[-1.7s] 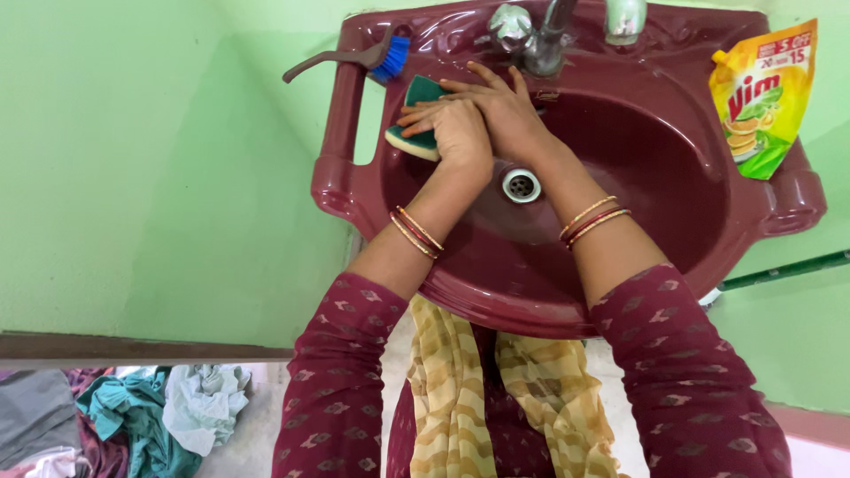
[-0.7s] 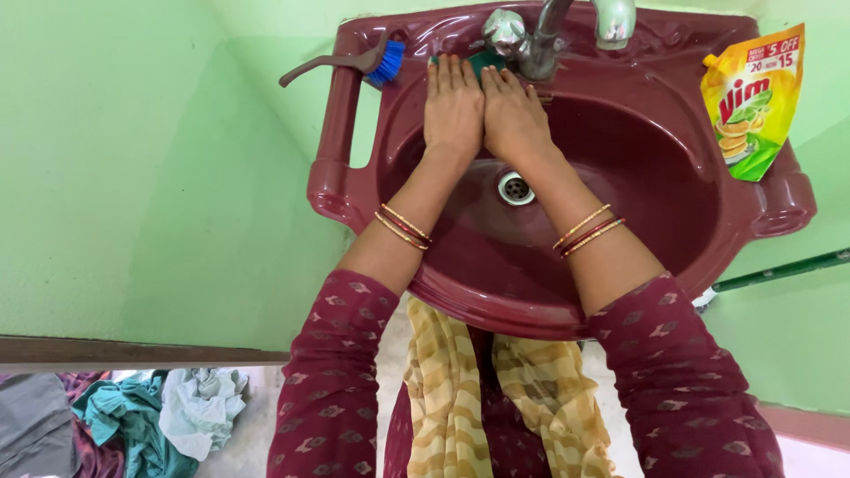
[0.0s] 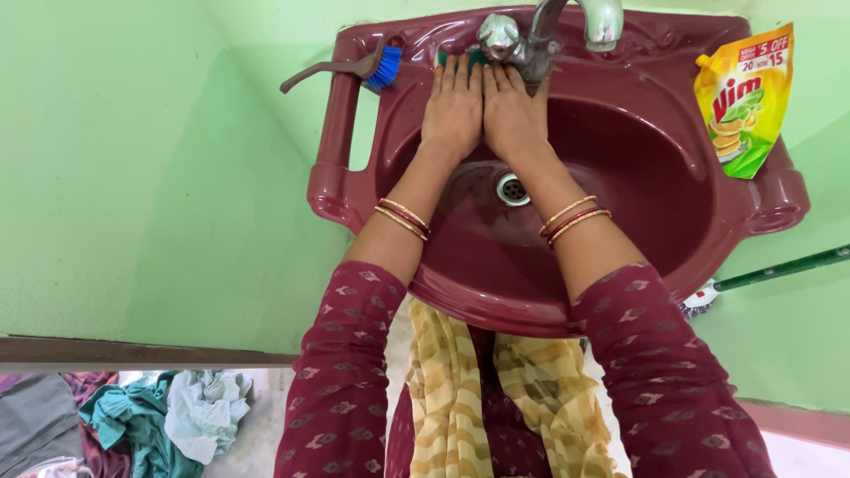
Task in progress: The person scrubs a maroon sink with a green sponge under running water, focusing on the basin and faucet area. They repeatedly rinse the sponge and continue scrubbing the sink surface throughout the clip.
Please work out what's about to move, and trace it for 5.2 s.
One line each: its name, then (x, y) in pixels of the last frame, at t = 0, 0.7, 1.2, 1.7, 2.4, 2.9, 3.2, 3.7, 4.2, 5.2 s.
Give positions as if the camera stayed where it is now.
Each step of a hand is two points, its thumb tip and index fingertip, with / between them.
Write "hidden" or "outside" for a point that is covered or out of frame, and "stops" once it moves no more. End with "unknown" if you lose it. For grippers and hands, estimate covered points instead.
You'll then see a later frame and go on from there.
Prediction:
green and yellow sponge: (467, 61) (464, 60) (436, 84) (426, 90) (400, 132) (445, 92) (487, 86) (532, 89) (566, 80) (577, 65)
left hand: (474, 99)/(473, 59) (474, 103)/(471, 60) (460, 102)/(445, 92) (448, 102)/(431, 84) (431, 133)/(403, 118) (463, 113)/(449, 102) (495, 113)/(487, 98) (518, 126)/(538, 93) (543, 127)/(565, 90) (581, 103)/(573, 73)
right hand: (493, 104)/(489, 63) (491, 127)/(486, 66) (469, 138)/(460, 86) (466, 125)/(448, 84) (442, 151)/(423, 122) (482, 105)/(477, 93) (519, 103)/(513, 97) (565, 102)/(556, 97) (601, 82)/(591, 80) (595, 80)/(593, 62)

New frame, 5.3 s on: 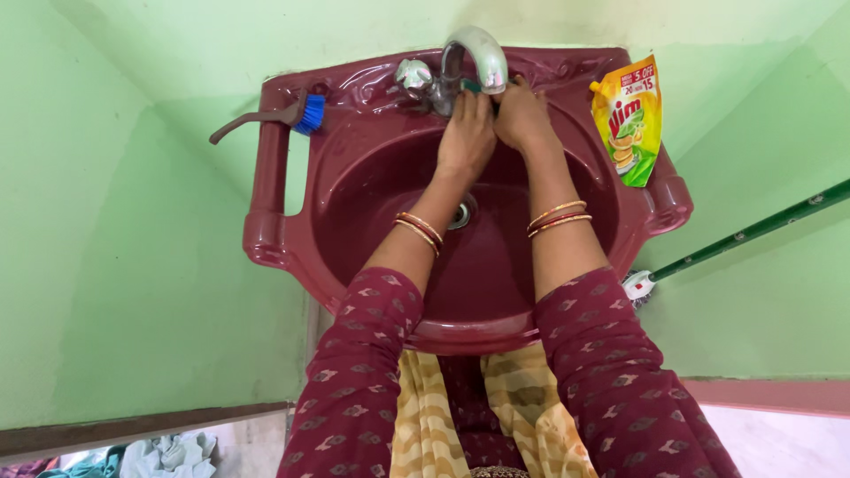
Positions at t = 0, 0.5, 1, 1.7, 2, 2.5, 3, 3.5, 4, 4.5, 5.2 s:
green and yellow sponge: (478, 92) (476, 101) (476, 96) (543, 110) (504, 111) (510, 99) (564, 113) (511, 101) (519, 104) (532, 110) (518, 104)
left hand: (487, 124)/(480, 98) (490, 135)/(483, 97) (493, 138)/(489, 106) (539, 162)/(547, 120) (500, 131)/(497, 97) (516, 145)/(512, 102) (568, 172)/(569, 128) (500, 135)/(495, 108) (514, 147)/(515, 110) (526, 143)/(528, 114) (512, 144)/(511, 106)
right hand: (497, 111)/(487, 94) (486, 102)/(501, 93) (502, 115)/(495, 104) (549, 131)/(555, 115) (514, 121)/(508, 105) (518, 109)/(517, 99) (579, 136)/(595, 116) (512, 116)/(503, 101) (530, 123)/(522, 104) (534, 125)/(532, 110) (525, 118)/(519, 104)

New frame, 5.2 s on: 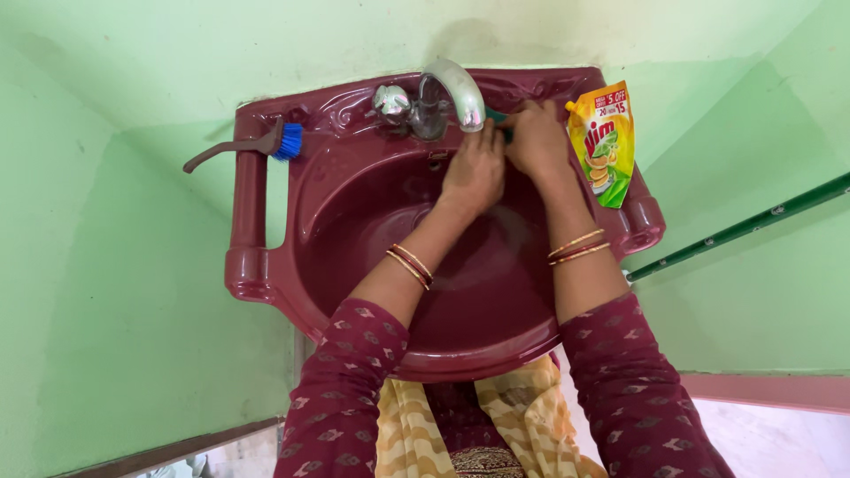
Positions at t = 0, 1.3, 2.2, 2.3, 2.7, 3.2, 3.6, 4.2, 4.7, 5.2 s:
green and yellow sponge: (501, 125) (522, 126) (468, 126) (485, 134) (523, 131) (543, 152) (560, 174) (583, 224) (589, 211) (600, 241)
left hand: (495, 165)/(494, 127) (522, 184)/(523, 136) (474, 148)/(464, 129) (480, 152)/(470, 123) (526, 192)/(528, 140) (535, 195)/(548, 161) (549, 203)/(556, 188) (575, 255)/(570, 248) (570, 243)/(573, 230) (581, 274)/(582, 259)
right hand: (507, 139)/(502, 124) (530, 143)/(534, 133) (480, 139)/(471, 122) (489, 139)/(477, 122) (545, 149)/(529, 129) (565, 165)/(551, 152) (568, 195)/(567, 180) (591, 249)/(582, 234) (594, 236)/(587, 217) (611, 270)/(598, 247)

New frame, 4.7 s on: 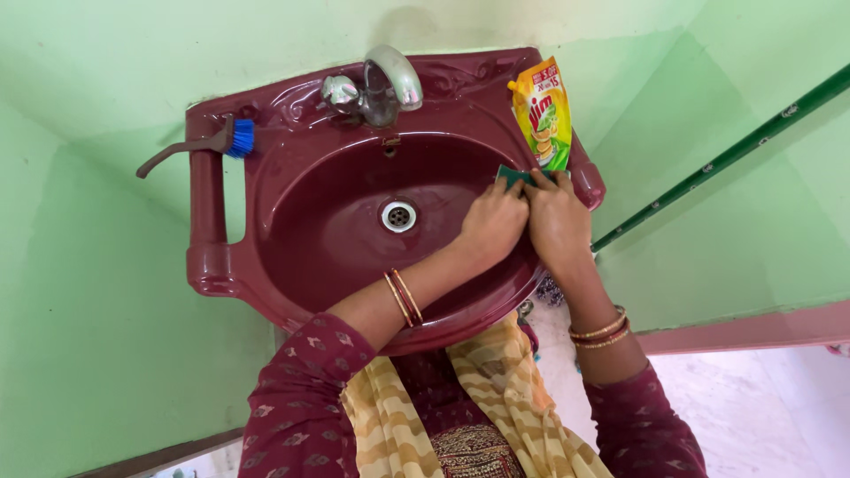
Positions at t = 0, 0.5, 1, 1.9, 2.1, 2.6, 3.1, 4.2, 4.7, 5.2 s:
green and yellow sponge: (526, 179) (537, 205) (535, 236) (547, 222) (543, 242) (528, 291) (551, 226) (539, 271) (520, 301) (454, 344)
left hand: (513, 211)/(515, 200) (524, 239)/(524, 225) (526, 285)/(532, 247) (546, 278)/(550, 232) (541, 309)/(545, 258) (531, 362)/(529, 311) (557, 289)/(559, 244) (534, 347)/(542, 299) (499, 361)/(515, 326) (435, 394)/(444, 368)
right hand: (533, 202)/(525, 185) (548, 230)/(535, 211) (548, 269)/(540, 239) (567, 251)/(559, 220) (560, 270)/(558, 244) (534, 314)/(538, 289) (561, 249)/(563, 225) (553, 297)/(548, 275) (528, 327)/(521, 307) (458, 374)/(450, 359)

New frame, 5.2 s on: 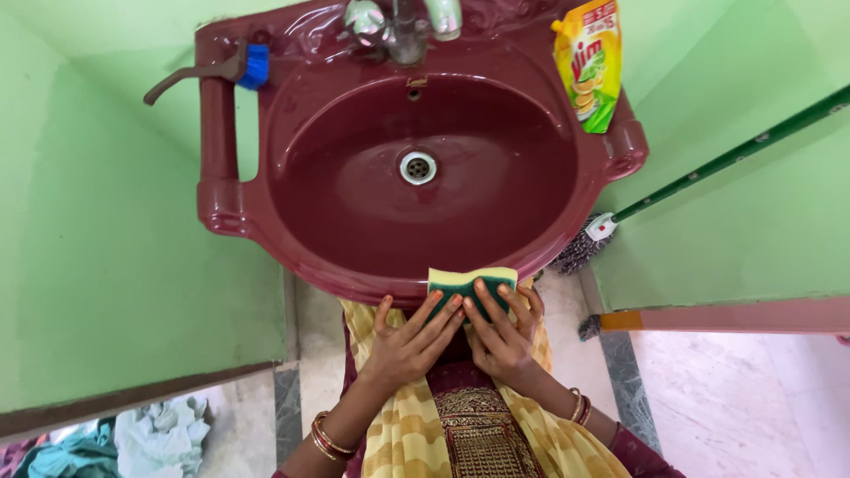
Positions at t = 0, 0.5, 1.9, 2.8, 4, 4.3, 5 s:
green and yellow sponge: (471, 288) (468, 300) (382, 312) (297, 279) (273, 267) (306, 287) (436, 302)
left hand: (448, 334)/(460, 311) (462, 341)/(460, 319) (378, 339)/(374, 331) (292, 306)/(290, 285) (270, 299)/(269, 278) (306, 324)/(301, 302) (438, 350)/(425, 318)
right hand: (473, 317)/(467, 301) (475, 325)/(468, 310) (403, 344)/(388, 329) (316, 327)/(303, 291) (296, 317)/(281, 281) (334, 332)/(315, 304) (456, 331)/(445, 319)

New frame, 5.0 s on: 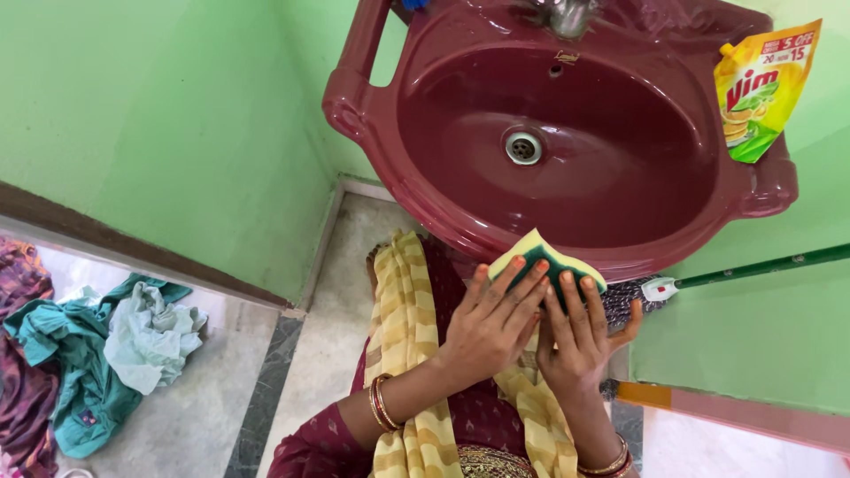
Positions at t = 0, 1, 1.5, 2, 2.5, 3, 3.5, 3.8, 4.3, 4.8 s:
green and yellow sponge: (547, 268) (414, 168) (399, 128) (403, 152) (439, 206) (497, 247) (553, 275) (519, 257) (435, 193) (407, 129)
left hand: (536, 314)/(539, 276) (397, 191)/(404, 172) (384, 149)/(394, 135) (393, 183)/(398, 162) (429, 241)/(432, 215) (492, 289)/(487, 255) (539, 313)/(545, 273) (492, 288)/(507, 259) (409, 223)/(419, 193) (403, 163)/(402, 130)
right hand: (549, 307)/(546, 290) (411, 220)/(416, 178) (391, 176)/(398, 139) (402, 204)/(405, 167) (453, 261)/(442, 222) (499, 285)/(492, 266) (555, 305)/(546, 287) (517, 290)/(514, 274) (439, 241)/(434, 203) (405, 186)/(410, 141)

